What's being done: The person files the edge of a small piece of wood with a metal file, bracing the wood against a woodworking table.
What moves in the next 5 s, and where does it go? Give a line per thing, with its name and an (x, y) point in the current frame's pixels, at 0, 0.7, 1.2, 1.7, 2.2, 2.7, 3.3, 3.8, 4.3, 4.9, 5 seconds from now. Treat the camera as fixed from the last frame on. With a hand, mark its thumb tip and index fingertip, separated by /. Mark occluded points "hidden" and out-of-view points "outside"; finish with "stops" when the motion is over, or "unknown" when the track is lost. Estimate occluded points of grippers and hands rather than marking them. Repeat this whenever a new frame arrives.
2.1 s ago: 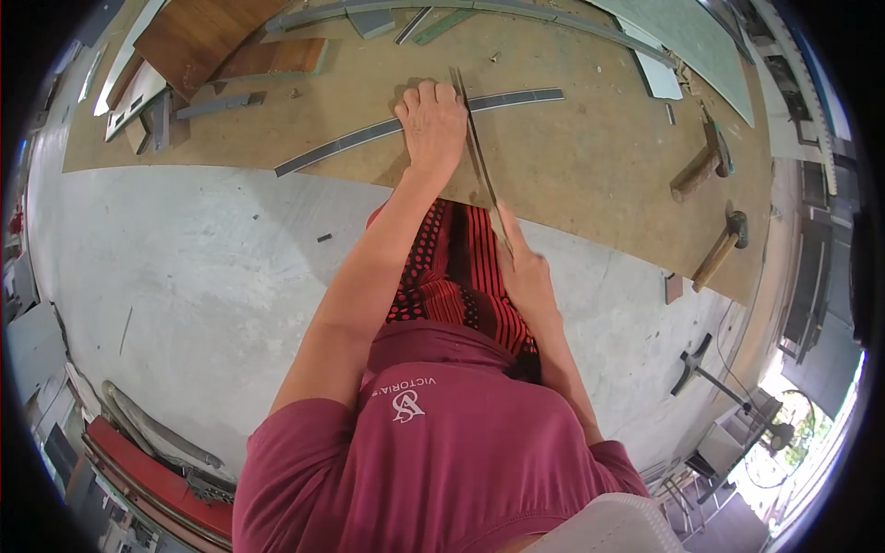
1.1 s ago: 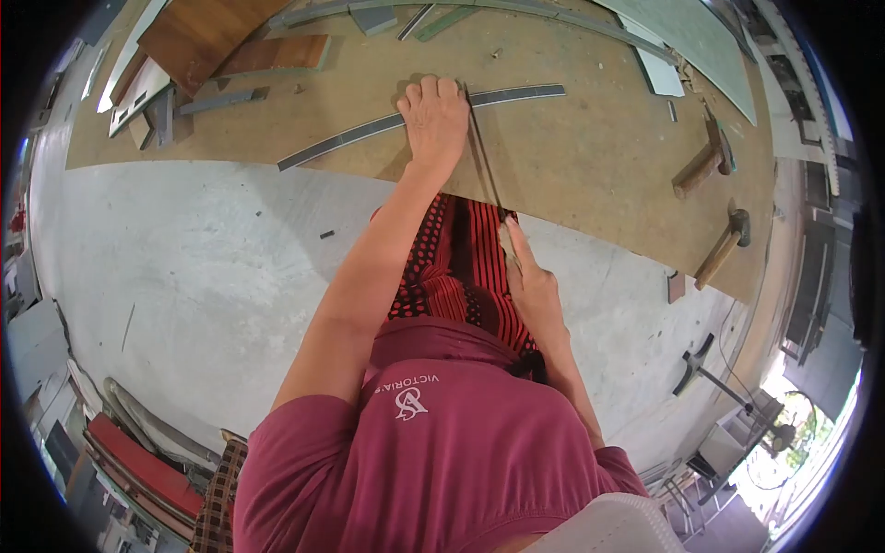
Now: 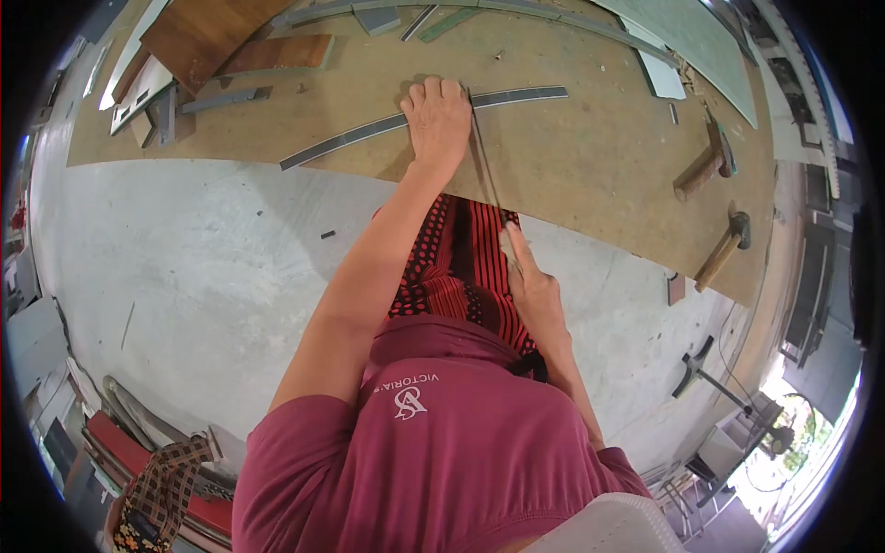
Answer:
long thin metal file with wrapped handle: (494, 185) (483, 143) (485, 148) (524, 200) (552, 186) (525, 176) (516, 164) (514, 160) (516, 165) (515, 164) (510, 135)
left hand: (462, 97)/(455, 92) (461, 97)/(454, 91) (461, 97)/(454, 92) (463, 97)/(454, 92) (470, 97)/(465, 90) (492, 99)/(487, 92) stops
right hand: (511, 263)/(516, 221) (508, 230)/(508, 188) (511, 235)/(512, 192) (529, 281)/(540, 243) (545, 268)/(561, 233) (528, 258)/(542, 219) (522, 246)/(534, 205) (521, 244)/(532, 201) (523, 248)/(533, 206) (524, 244)/(534, 204) (523, 219)/(530, 177)

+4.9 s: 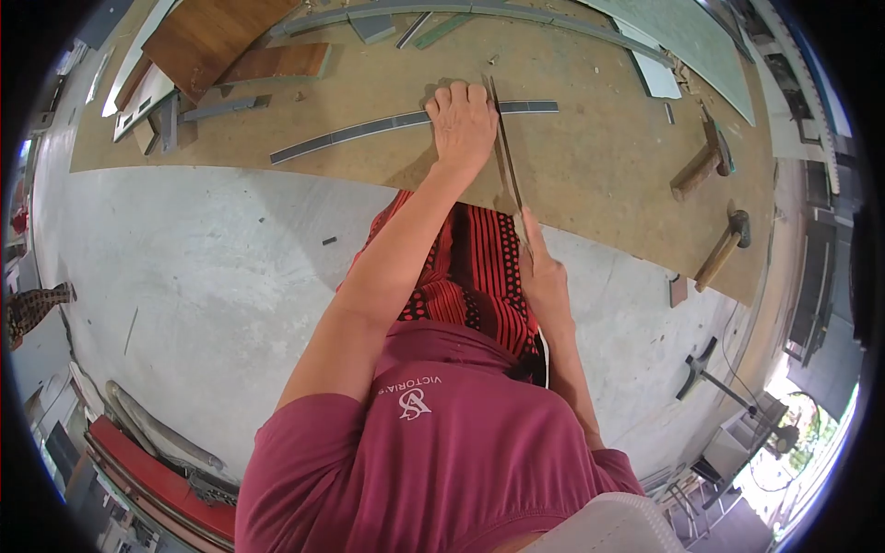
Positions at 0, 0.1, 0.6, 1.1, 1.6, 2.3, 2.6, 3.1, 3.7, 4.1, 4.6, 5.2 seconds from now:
long thin metal file with wrapped handle: (510, 167) (504, 139) (509, 155) (514, 171) (516, 178) (508, 156) (513, 171) (506, 145) (516, 171) (507, 168) (498, 124) (513, 170)
long dark grey strip with white edges: (415, 118) (414, 118) (415, 119) (415, 118) (415, 118) (415, 118) (415, 118) (416, 117) (409, 110) (411, 106) (409, 105) (403, 102)
left hand: (489, 106)/(482, 99) (488, 105)/(481, 98) (489, 105)/(483, 98) (489, 107)/(482, 98) (488, 107)/(481, 99) (489, 105)/(481, 99) (489, 105)/(482, 98) (489, 105)/(481, 99) (482, 94)/(475, 86) (480, 88)/(473, 83) (477, 88)/(470, 82) (475, 83)/(467, 77)
right hand: (521, 246)/(529, 206) (519, 222)/(525, 180) (525, 238)/(528, 197) (529, 250)/(533, 209) (528, 259)/(535, 214) (522, 240)/(528, 198) (525, 251)/(532, 210) (523, 224)/(526, 183) (530, 254)/(535, 214) (520, 251)/(525, 209) (515, 202)/(519, 160) (527, 249)/(535, 207)

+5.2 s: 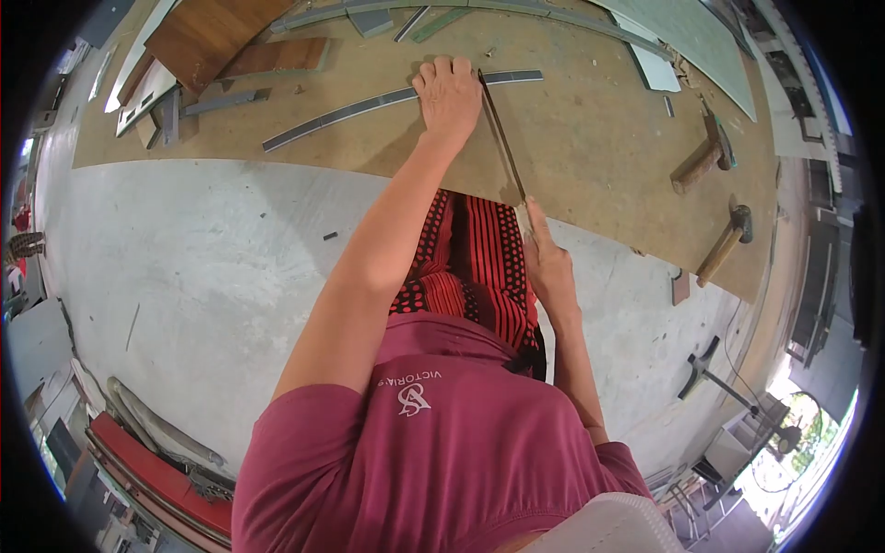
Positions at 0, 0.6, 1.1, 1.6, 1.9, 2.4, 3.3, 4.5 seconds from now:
long thin metal file with wrapped handle: (510, 159) (501, 149) (500, 150) (501, 156) (503, 152) (492, 121) (490, 150) (501, 150)
right hand: (525, 239)/(532, 196) (515, 223)/(521, 183) (520, 234)/(522, 188) (519, 240)/(521, 195) (518, 234)/(521, 192) (510, 202)/(514, 160) (510, 234)/(511, 194) (522, 233)/(524, 187)

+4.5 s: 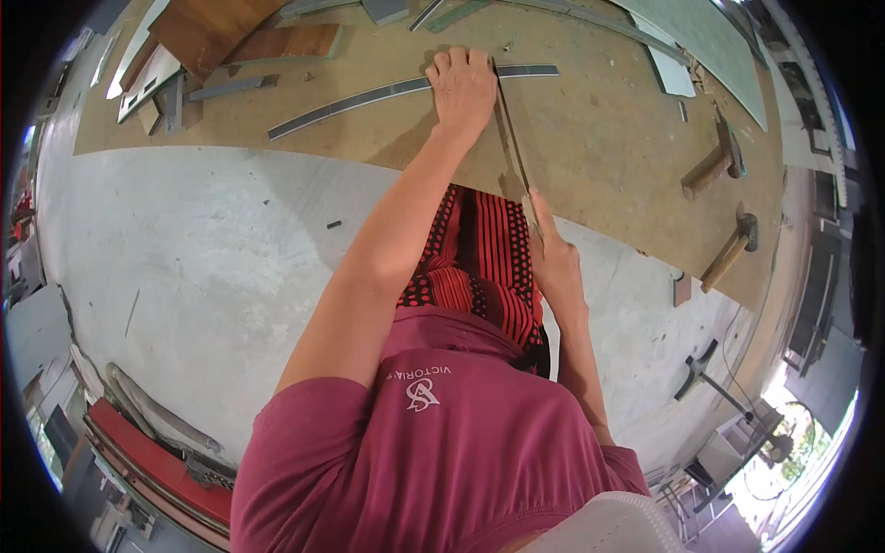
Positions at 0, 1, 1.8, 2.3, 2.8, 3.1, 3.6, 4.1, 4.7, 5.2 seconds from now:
long thin metal file with wrapped handle: (517, 148) (517, 153) (503, 101) (505, 106) (504, 104) (512, 150) (514, 154) (513, 150) (539, 190) (552, 162)
left hand: (487, 71)/(480, 62) (487, 70)/(480, 63) (484, 69)/(479, 62) (485, 69)/(479, 62) (484, 70)/(479, 65) (486, 72)/(481, 64) (487, 70)/(480, 63) (487, 70)/(480, 63) (485, 79)/(479, 73) (520, 79)/(515, 72)
right hand: (534, 233)/(539, 186) (532, 237)/(537, 194) (525, 179)/(526, 136) (522, 184)/(526, 140) (524, 186)/(526, 140) (525, 237)/(531, 193) (529, 241)/(531, 199) (526, 234)/(530, 191) (538, 276)/(554, 238) (546, 244)/(563, 207)

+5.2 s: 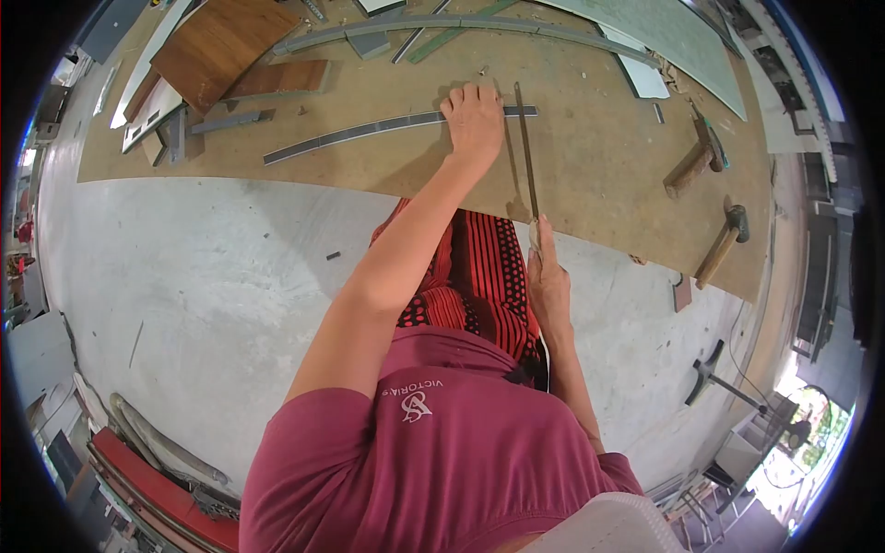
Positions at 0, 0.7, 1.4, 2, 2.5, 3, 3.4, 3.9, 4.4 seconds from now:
long thin metal file with wrapped handle: (531, 176) (519, 179) (520, 169) (515, 155) (518, 169) (517, 180) (511, 154) (539, 162) (523, 165)
right hand: (532, 254)/(545, 218) (522, 258)/(533, 220) (527, 243)/(534, 205) (525, 228)/(529, 191) (528, 244)/(532, 206) (525, 250)/(532, 212) (522, 217)/(527, 177) (557, 222)/(558, 183) (541, 228)/(542, 188)

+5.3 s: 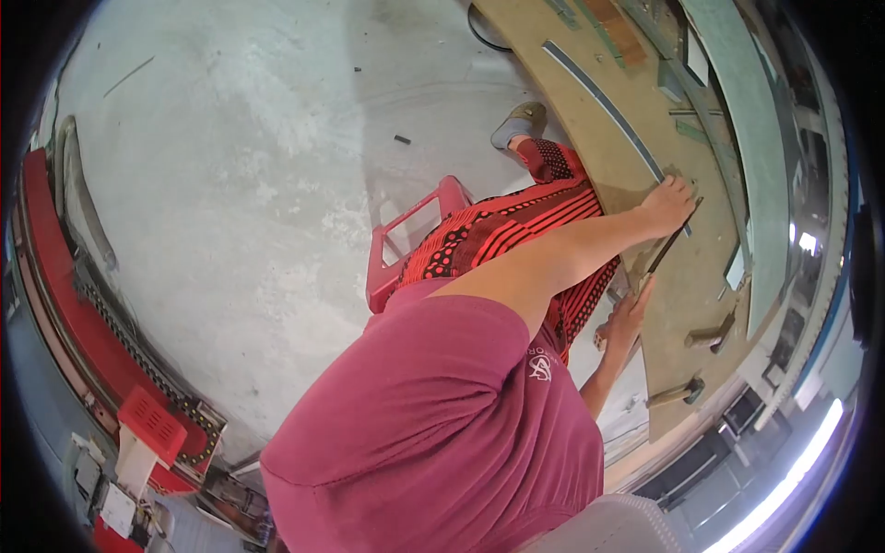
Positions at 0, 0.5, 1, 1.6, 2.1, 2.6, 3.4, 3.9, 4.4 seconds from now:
long dark grey strip with white edges: (631, 133) (631, 135) (634, 143) stops

